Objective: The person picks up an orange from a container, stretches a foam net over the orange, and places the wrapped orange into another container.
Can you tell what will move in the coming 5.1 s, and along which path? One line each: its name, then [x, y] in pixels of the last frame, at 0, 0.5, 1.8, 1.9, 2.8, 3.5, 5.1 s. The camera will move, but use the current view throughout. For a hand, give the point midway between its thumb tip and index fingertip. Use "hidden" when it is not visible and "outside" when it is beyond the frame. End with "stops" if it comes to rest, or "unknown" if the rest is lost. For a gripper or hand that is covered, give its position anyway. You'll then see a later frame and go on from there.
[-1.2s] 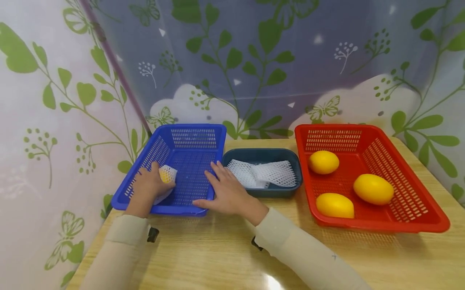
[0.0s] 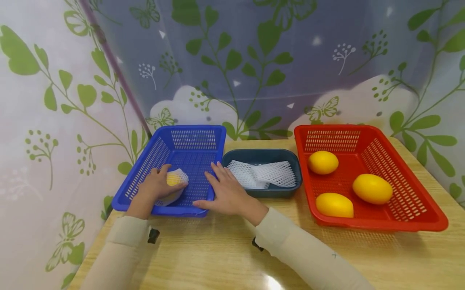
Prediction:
orange wrapped in white foam net: [173, 184] [181, 188] [186, 190] stops
orange: [372, 188] [372, 188] [372, 188] [372, 188] [372, 188] [372, 188] [364, 177]
left hand: [180, 173] [186, 170] [201, 153] [207, 154] [283, 174] [312, 190] unknown

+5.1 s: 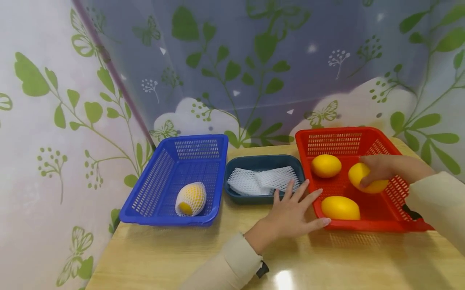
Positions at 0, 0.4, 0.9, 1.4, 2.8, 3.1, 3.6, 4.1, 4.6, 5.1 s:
orange: [367, 178] [351, 164] [332, 163] [301, 176] [264, 203] [266, 206] [269, 210] [266, 206] [265, 210] [263, 215]
right hand: [352, 171] [339, 164] [322, 162] [294, 177] [270, 193] [269, 190] [265, 197] [263, 199] [262, 204] [261, 209]

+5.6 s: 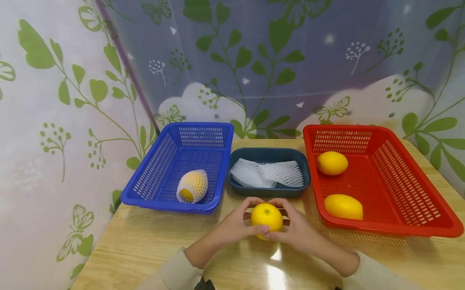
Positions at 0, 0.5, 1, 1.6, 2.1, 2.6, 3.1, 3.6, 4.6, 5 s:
orange: [267, 221] [267, 224] [266, 224] [267, 225] [269, 228] stops
left hand: [264, 210] [264, 214] [264, 215] [267, 217] [268, 219] stops
right hand: [264, 213] [264, 216] [263, 217] [268, 218] [275, 194] [273, 159] [262, 160] [259, 173] [263, 174] [261, 168]

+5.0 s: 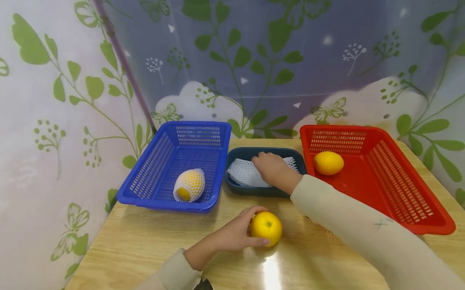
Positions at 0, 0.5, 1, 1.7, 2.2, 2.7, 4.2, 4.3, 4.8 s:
white foam net: [282, 168] [267, 162] [276, 157] [269, 171] [264, 178] [260, 184] [253, 199] [258, 199] [267, 216]
left hand: [266, 220] [267, 221] [266, 218] [244, 175] [247, 179] [247, 180] [245, 187] [245, 189] [247, 207]
right hand: [259, 167] [265, 158] [280, 148] [283, 165] [278, 173] [282, 160] [265, 184] [267, 186] [274, 202]

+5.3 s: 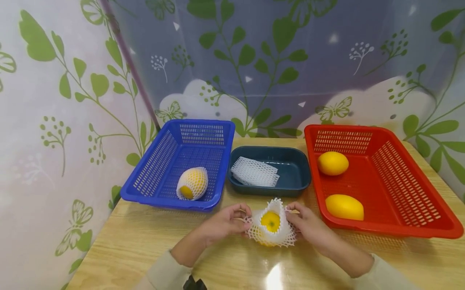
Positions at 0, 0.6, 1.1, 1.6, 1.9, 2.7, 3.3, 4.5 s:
orange: [270, 228] [270, 228] [270, 228] [270, 229] [270, 228] [269, 206] [270, 195] [269, 193]
white foam net: [272, 226] [270, 228] [270, 228] [270, 229] [270, 229] [269, 204] [268, 190] [269, 188]
left hand: [250, 218] [252, 215] [253, 217] [254, 220] [255, 219] [254, 194] [256, 184] [254, 183]
right hand: [281, 210] [282, 215] [280, 210] [277, 214] [277, 214] [277, 189] [279, 182] [281, 179]

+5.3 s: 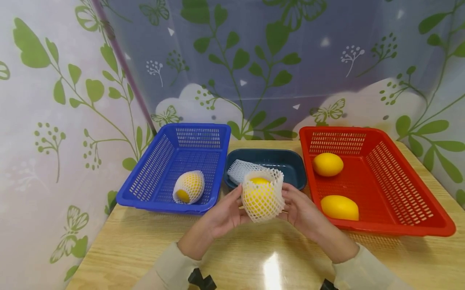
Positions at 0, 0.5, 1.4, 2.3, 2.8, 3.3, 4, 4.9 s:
white foam net: [263, 195] [263, 193] [264, 196] [268, 197] [270, 198] [268, 199] [258, 198] [261, 206]
left hand: [248, 181] [250, 185] [246, 183] [252, 188] [250, 188] [248, 181] [250, 185] [252, 191]
right hand: [274, 184] [275, 180] [274, 184] [276, 180] [277, 182] [276, 185] [271, 189] [267, 192]

